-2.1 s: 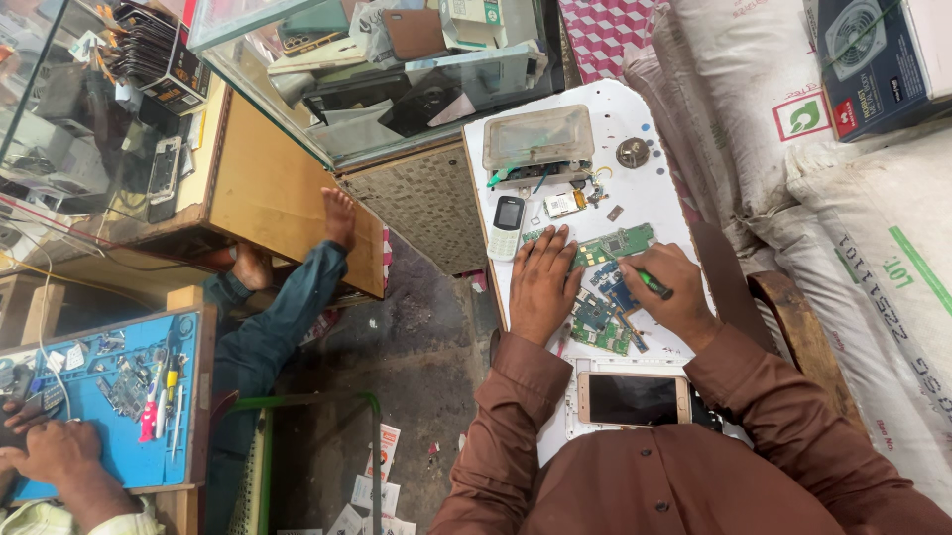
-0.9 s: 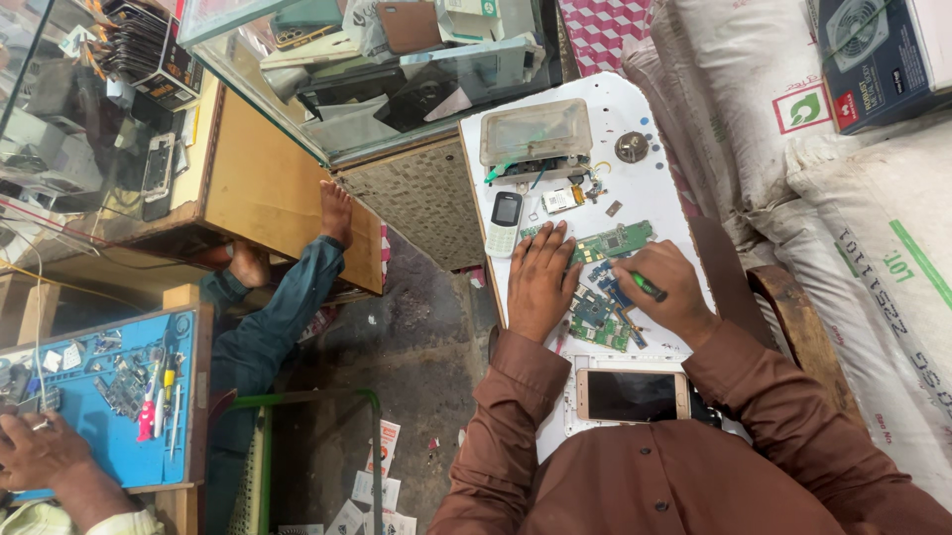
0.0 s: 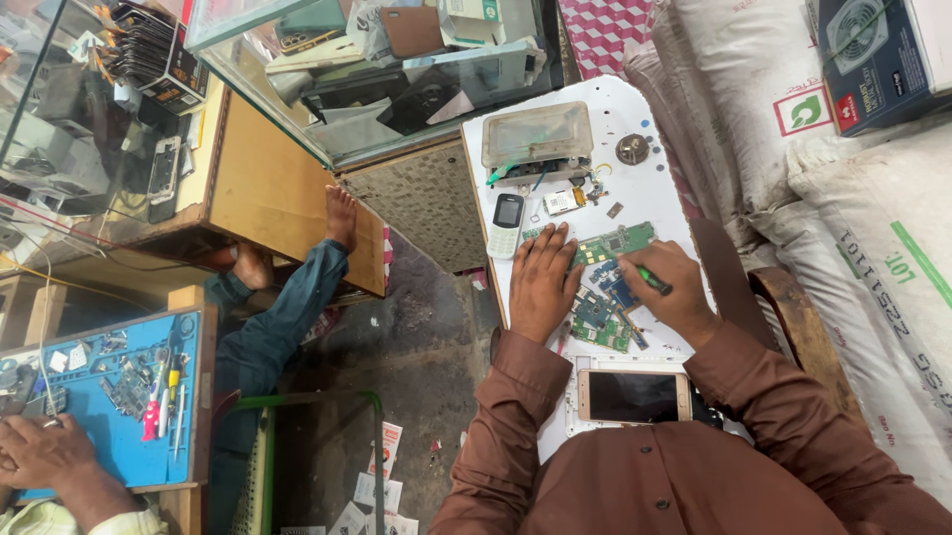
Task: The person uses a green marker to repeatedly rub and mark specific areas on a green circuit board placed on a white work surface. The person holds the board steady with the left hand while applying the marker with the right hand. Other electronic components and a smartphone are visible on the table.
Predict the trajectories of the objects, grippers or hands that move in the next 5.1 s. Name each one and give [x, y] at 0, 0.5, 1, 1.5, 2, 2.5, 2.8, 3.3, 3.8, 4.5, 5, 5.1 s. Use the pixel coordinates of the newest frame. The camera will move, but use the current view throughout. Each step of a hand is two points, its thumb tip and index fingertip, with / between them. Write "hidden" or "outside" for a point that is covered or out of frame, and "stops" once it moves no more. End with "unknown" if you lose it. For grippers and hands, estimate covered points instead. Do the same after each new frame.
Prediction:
green and black marker: [652, 279] [647, 284] [647, 285] [646, 286] [645, 285] [644, 286] [656, 275] [647, 286] [639, 296] [647, 288] stops
right hand: [623, 265]/[623, 260] [620, 268]/[621, 263] [621, 270]/[625, 266] [621, 269]/[624, 267] [621, 269]/[624, 265] [617, 271]/[624, 269] [624, 264]/[629, 264] [618, 274]/[622, 272] [608, 279]/[618, 280] [614, 277]/[620, 275] stops

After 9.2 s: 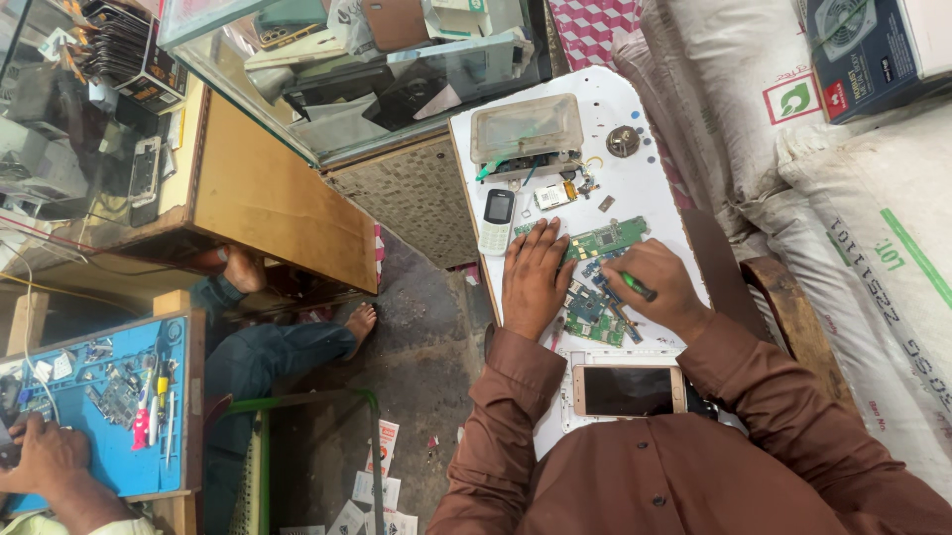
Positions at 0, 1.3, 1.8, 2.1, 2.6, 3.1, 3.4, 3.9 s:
green and black marker: [635, 285] [645, 278] [647, 275] [648, 272] [648, 270] [642, 276] stops

